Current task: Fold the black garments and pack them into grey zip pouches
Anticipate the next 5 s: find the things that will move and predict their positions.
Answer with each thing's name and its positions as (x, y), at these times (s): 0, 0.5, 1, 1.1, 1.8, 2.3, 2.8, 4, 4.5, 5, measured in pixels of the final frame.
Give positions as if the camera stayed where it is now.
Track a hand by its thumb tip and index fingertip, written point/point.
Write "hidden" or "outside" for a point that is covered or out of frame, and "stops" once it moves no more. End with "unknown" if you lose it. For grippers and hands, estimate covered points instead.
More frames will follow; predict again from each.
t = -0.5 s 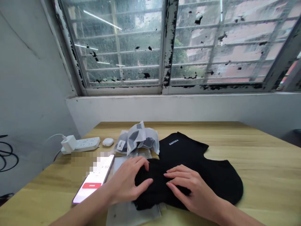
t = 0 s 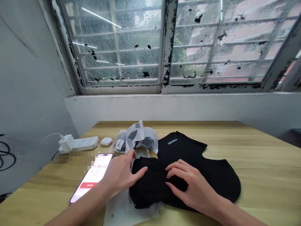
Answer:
black fabric garment: (154, 183) (162, 184) (176, 190) (179, 190) (163, 182) (163, 182) (163, 184) (164, 179) (163, 180) (165, 184)
left hand: (145, 166)/(136, 163) (147, 175)/(134, 165) (151, 179)/(134, 170) (154, 181)/(134, 172) (149, 165)/(139, 169) (144, 177)/(153, 163) (150, 201)/(157, 160) (148, 193)/(153, 166) (159, 205)/(158, 163) (158, 204)/(155, 168)
right hand: (170, 180)/(168, 182) (187, 159)/(181, 154) (188, 157)/(190, 156) (186, 154)/(185, 155) (161, 190)/(157, 164) (168, 203)/(158, 160) (168, 210)/(158, 161) (178, 188)/(165, 165) (176, 191)/(163, 168) (172, 201)/(162, 168)

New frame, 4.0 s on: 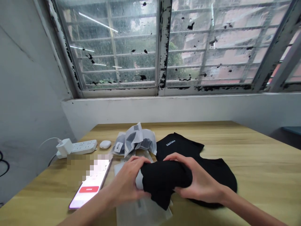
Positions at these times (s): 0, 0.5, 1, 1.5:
black fabric garment: (164, 180) (162, 181) (164, 184) (161, 186)
left hand: (148, 194)/(152, 167) (159, 205)/(157, 163) (158, 205)/(154, 169) (149, 192)/(149, 175)
right hand: (177, 188)/(164, 166) (175, 191)/(162, 169) (172, 201)/(161, 169) (167, 204)/(154, 171)

